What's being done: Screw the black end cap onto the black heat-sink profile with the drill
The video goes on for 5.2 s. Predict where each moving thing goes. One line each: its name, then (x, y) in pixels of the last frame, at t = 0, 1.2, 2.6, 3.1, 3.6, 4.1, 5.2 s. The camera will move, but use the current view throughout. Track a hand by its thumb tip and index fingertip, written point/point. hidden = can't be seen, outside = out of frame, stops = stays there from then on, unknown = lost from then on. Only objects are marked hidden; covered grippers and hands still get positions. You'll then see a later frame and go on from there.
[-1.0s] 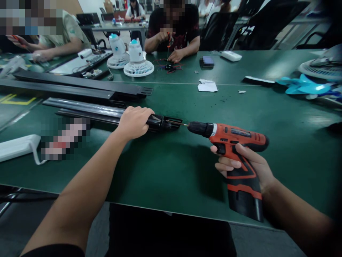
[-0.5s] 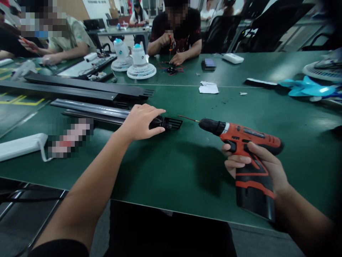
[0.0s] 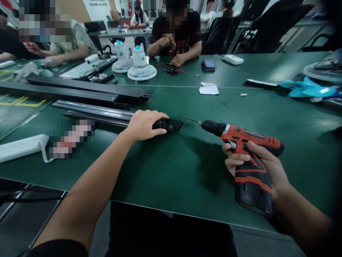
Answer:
orange and black cordless drill: (247, 155) (248, 154) (250, 154) (249, 154) (250, 154) (250, 155) (235, 160)
left hand: (166, 130)/(167, 118) (149, 124)/(151, 117) (153, 130)/(150, 130) (154, 127)/(147, 131) (156, 119)/(145, 126) (158, 118)/(148, 126) (160, 124)/(157, 118)
right hand: (243, 146)/(229, 141) (245, 144)/(231, 141) (245, 145)/(232, 143) (244, 145)/(230, 145) (245, 144)/(231, 145) (244, 143)/(230, 145) (230, 149)/(216, 156)

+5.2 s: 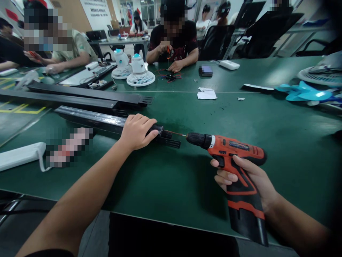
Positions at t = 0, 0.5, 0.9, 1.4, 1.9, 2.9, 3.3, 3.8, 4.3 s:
orange and black cordless drill: (235, 168) (233, 168) (233, 167) (235, 163) (235, 159) (237, 153) (236, 156) (236, 158) (238, 154)
left hand: (158, 130)/(156, 124) (159, 138)/(156, 123) (154, 136)/(149, 123) (154, 135)/(147, 123) (157, 133)/(150, 122) (157, 131)/(150, 121) (157, 131)/(154, 118) (163, 133)/(156, 122) (163, 133)/(156, 123)
right hand: (230, 157)/(216, 163) (229, 157)/(213, 164) (229, 157)/(214, 163) (236, 151)/(217, 159) (235, 148)/(217, 154) (237, 138)/(217, 136) (237, 145)/(217, 144) (235, 147)/(217, 144) (236, 141)/(219, 140)

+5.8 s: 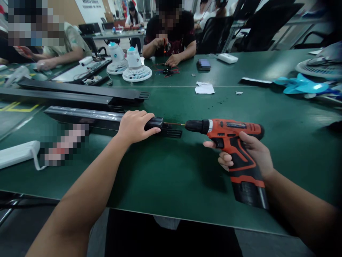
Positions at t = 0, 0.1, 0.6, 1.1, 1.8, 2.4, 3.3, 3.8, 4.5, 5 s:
right hand: (234, 132)/(208, 134) (234, 134)/(209, 135) (238, 130)/(210, 137) (232, 136)/(207, 142) (237, 133)/(208, 144) (233, 133)/(209, 144) (234, 132)/(210, 144) (235, 133)/(210, 143) (234, 132)/(212, 144) (234, 131)/(212, 141)

